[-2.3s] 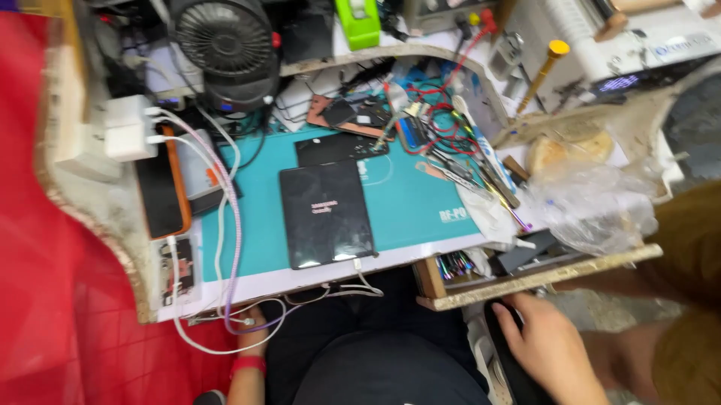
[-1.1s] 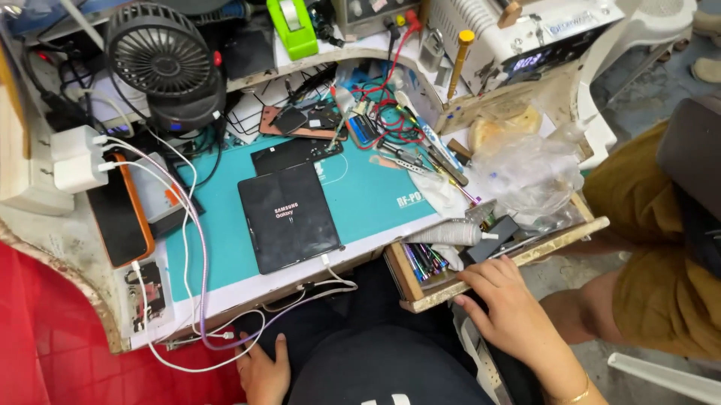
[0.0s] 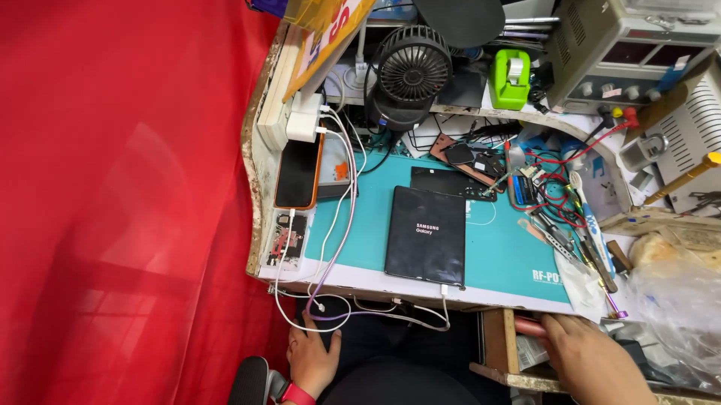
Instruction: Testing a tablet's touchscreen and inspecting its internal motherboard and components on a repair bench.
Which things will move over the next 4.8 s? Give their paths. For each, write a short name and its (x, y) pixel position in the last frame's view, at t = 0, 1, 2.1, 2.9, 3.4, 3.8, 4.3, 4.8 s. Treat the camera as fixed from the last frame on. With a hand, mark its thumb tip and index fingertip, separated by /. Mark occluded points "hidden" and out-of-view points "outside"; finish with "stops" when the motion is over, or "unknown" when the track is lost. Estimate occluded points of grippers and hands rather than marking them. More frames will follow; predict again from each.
small rose-gold cylindrical device: (531, 327) (338, 359) (335, 352) stops
left hand: (338, 332)/(303, 311) (340, 368)/(341, 350) (340, 350)/(335, 333) (342, 345)/(340, 325) (341, 345)/(338, 325) (341, 348)/(339, 323) (340, 347)/(338, 326) (341, 344)/(333, 325)
right hand: (549, 342)/(544, 325) (375, 369)/(378, 356) (381, 358)/(376, 349) (390, 356)/(385, 351) (389, 355)/(385, 351) (389, 356)/(383, 350) (389, 356)/(384, 351) (386, 357)/(377, 351)

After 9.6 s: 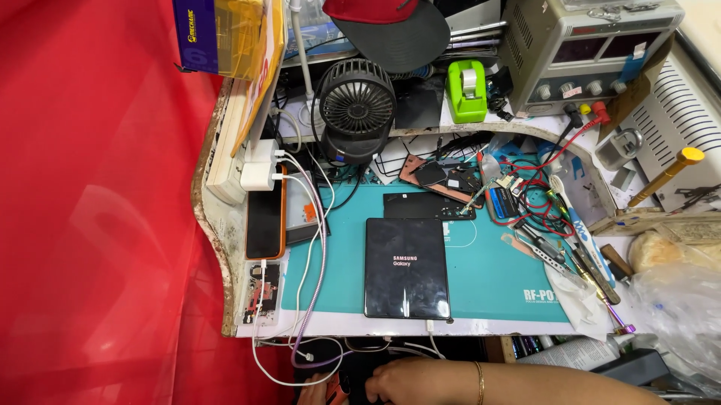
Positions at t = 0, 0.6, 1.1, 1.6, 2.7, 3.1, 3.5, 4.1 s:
right hand: outside outside/(375, 402) outside/(376, 402) outside/(375, 403) (432, 359)/(404, 365) (460, 304)/(421, 314) (450, 321)/(439, 338) (474, 308)/(464, 327)

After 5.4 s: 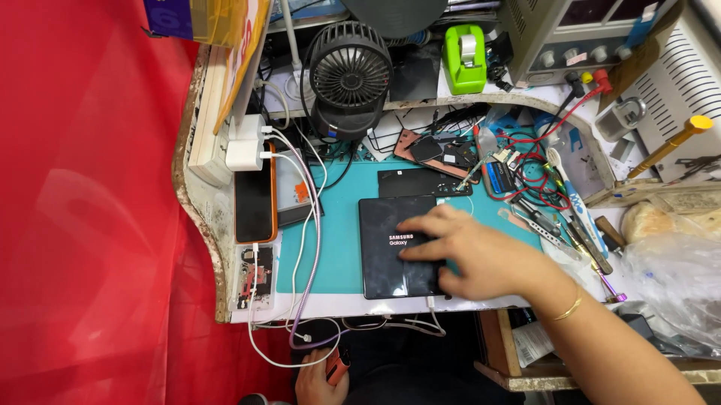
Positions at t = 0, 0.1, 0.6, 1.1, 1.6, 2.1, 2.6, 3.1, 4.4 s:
right hand: (446, 272)/(401, 255) (435, 284)/(388, 273) (422, 256)/(381, 244) (435, 286)/(409, 236) (568, 285)/(504, 241) (493, 292)/(434, 274) (470, 288)/(430, 265) (446, 220)/(458, 237) (442, 222)/(457, 236)

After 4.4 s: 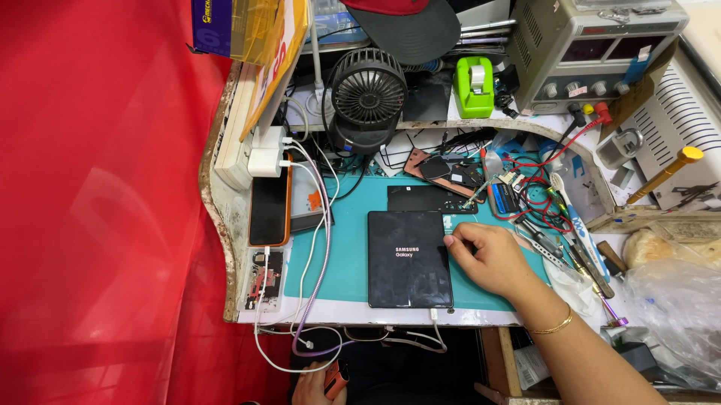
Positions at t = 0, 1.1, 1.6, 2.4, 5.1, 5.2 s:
right hand: (448, 238)/(462, 253) (448, 238)/(461, 252) (448, 238)/(461, 252) (489, 60)/(479, 51) unknown

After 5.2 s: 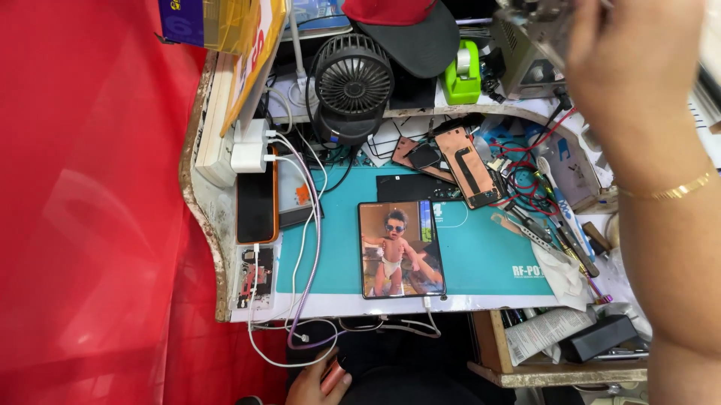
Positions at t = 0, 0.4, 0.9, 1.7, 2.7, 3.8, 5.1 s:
small rose-gold cylindrical device: (332, 377) (383, 371) hidden hidden hidden hidden hidden
silver opened phone chassis: (548, 28) (524, 232) (470, 330) (471, 314) (469, 312) (464, 328) (425, 356)
copper-backed phone screen with black flex cable: (467, 168) (467, 168) (467, 168) (467, 168) (467, 168) (467, 168) (501, 160)
left hand: (346, 377)/(330, 342) (370, 368)/(374, 316) (451, 323)/(467, 291) (447, 312)/(477, 277) (465, 319)/(465, 268) (446, 342)/(459, 283) (411, 362)/(428, 301)
right hand: outside/(600, 4) (573, 262)/(589, 251) (460, 399)/(477, 361) (495, 339)/(486, 321) (488, 317)/(488, 286) outside/(485, 321) (514, 175)/(507, 174)

